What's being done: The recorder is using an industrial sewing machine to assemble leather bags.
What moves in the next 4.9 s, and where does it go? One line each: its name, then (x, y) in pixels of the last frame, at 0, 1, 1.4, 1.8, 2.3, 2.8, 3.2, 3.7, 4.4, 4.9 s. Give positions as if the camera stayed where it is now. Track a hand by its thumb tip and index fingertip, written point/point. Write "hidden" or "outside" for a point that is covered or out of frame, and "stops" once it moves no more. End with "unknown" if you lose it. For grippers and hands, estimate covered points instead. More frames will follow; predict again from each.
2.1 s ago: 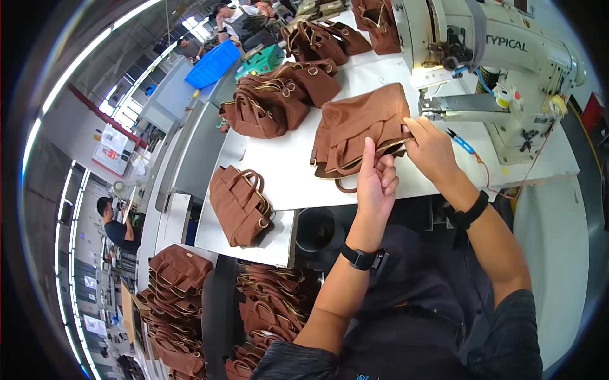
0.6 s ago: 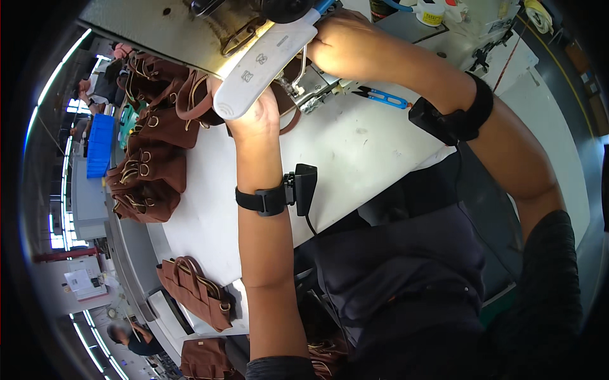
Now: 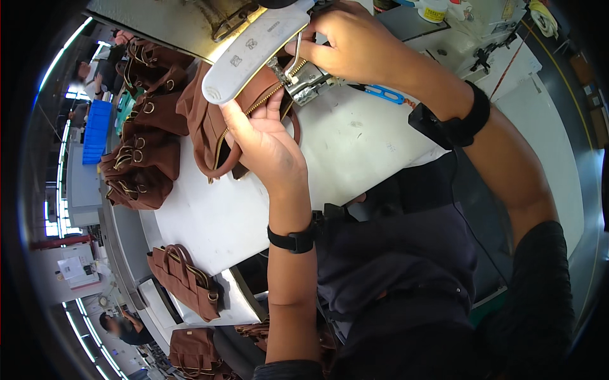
brown leather handbag with zipper: (228, 114) (229, 121) (235, 122) (236, 121) (238, 123) (222, 109) (224, 118) (226, 115) stops
left hand: (216, 98)/(223, 74) (250, 85)/(265, 86) (255, 96)/(273, 95) (260, 103)/(283, 99) (247, 93)/(247, 79) (239, 75)/(252, 63) (246, 73)/(258, 58) (254, 70)/(268, 52) (268, 89)/(279, 83) (276, 96)/(292, 90)
right hand: (294, 49)/(308, 48) (291, 52)/(302, 50) (296, 57)/(305, 50) (306, 60)/(306, 58) (300, 64)/(303, 59) (279, 63)/(282, 53) (286, 53)/(300, 54) (278, 52)/(293, 55) (289, 45)/(304, 53) (294, 46)/(308, 52)

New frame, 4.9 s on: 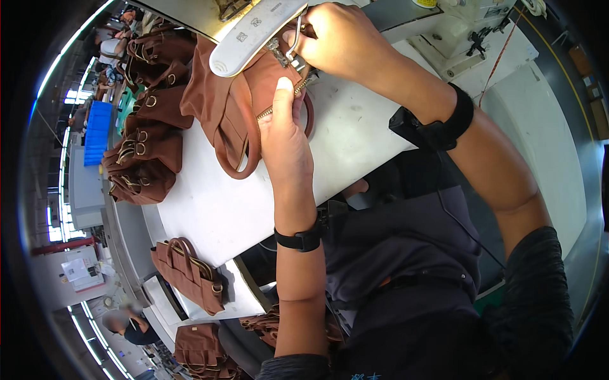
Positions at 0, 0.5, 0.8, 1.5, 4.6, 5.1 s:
brown leather handbag with zipper: (233, 103) (235, 106) (243, 102) (223, 97) (216, 103) (243, 99)
left hand: (278, 81)/(292, 76) (283, 83)/(288, 73) (333, 121)/(327, 128) (294, 83)/(280, 88) (286, 108)/(292, 76) (272, 115)/(285, 83)
right hand: (293, 34)/(307, 40) (296, 36)/(304, 38) (291, 34)/(300, 36) (276, 38)/(293, 38) unknown

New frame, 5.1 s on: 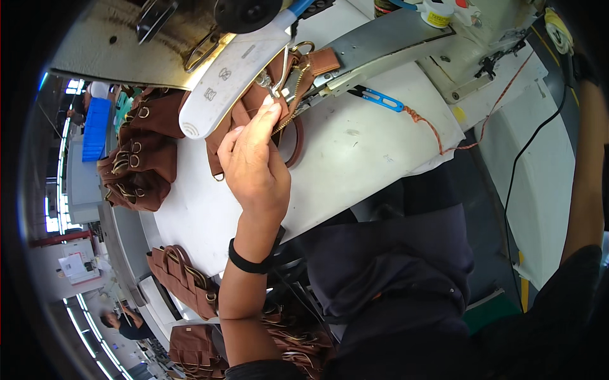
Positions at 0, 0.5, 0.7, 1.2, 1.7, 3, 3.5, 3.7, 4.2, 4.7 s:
brown leather handbag with zipper: (233, 123) (214, 118) (217, 114) (221, 119) (223, 117) (211, 126) (207, 130) (206, 131) (203, 126) (203, 127)
left hand: (264, 139)/(277, 109) (271, 127)/(281, 102) (268, 127)/(278, 100) (264, 129)/(276, 100) (270, 137)/(277, 100) (274, 122)/(276, 100) (271, 115)/(277, 102) stops

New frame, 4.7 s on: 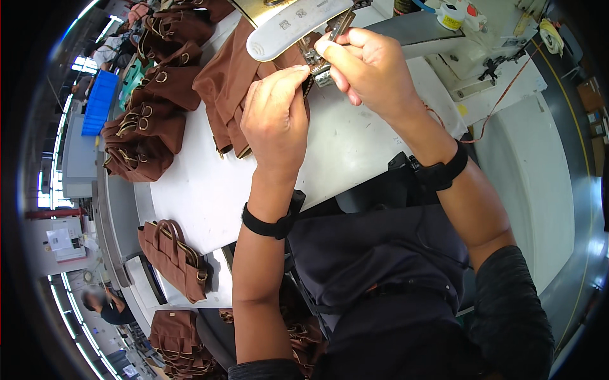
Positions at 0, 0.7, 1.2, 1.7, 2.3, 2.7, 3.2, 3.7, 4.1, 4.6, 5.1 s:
brown leather handbag with zipper: (230, 85) (234, 88) (269, 115) (300, 175) (306, 177) (305, 171) (313, 173) (315, 176) (307, 166) (318, 174) (301, 174)
left hand: (298, 81)/(305, 72) (296, 78)/(302, 70) (270, 61)/(281, 53) (289, 82)/(285, 69) (281, 82)/(278, 69) (286, 82)/(284, 71) (299, 81)/(294, 67) (315, 82)/(298, 65) (300, 75)/(292, 59) (284, 145)/(273, 112) (365, 207)/(370, 194)
right hand: (317, 43)/(322, 57) (320, 47)/(316, 55) (323, 45)/(325, 64) (318, 48)/(317, 50) (327, 80)/(317, 94) (317, 90)/(325, 101) (321, 94)/(329, 101) (332, 104)/(323, 98) (330, 97)/(319, 87) (378, 165)/(365, 170) (377, 179)/(370, 201)

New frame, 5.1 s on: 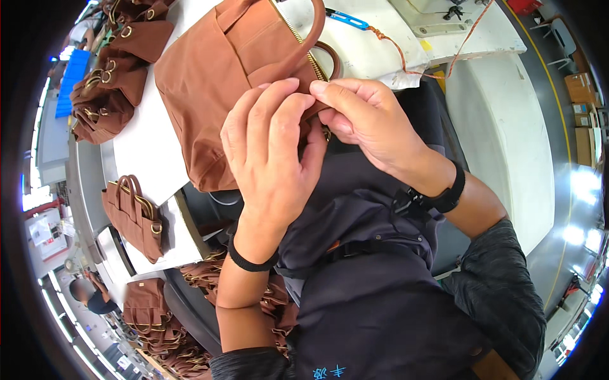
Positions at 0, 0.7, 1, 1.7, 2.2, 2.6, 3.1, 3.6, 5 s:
brown leather handbag with zipper: (233, 81) (244, 67) (243, 67) (248, 81) (232, 47) (233, 50) (226, 34) (211, 22) (201, 29)
left hand: (309, 123)/(306, 96) (296, 108)/(305, 101) (296, 112)/(305, 103) (206, 91)/(196, 55) (305, 98)/(274, 37) (308, 95)/(275, 40) (291, 58)/(263, 14) (276, 32)/outside (271, 29)/outside
right hand: (315, 83)/(310, 111) (315, 80)/(315, 118) (312, 88)/(311, 119) (302, 99)/(314, 120) (313, 104)/(301, 124) (318, 109)/(304, 125) (304, 70)/(283, 80) (288, 42)/(274, 60) outside/(261, 14)

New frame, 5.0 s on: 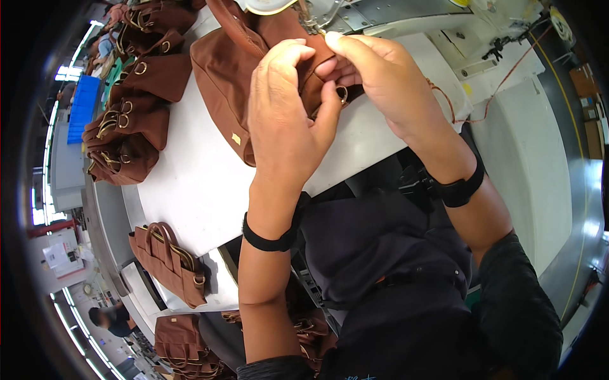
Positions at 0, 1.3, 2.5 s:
brown leather handbag with zipper: (245, 81) (227, 72) (231, 77)
left hand: (329, 84)/(310, 47) (299, 59)/(304, 44) (294, 48)/(298, 38)
right hand: (328, 43)/(315, 64) (324, 42)/(311, 59) (322, 14)/(323, 32)

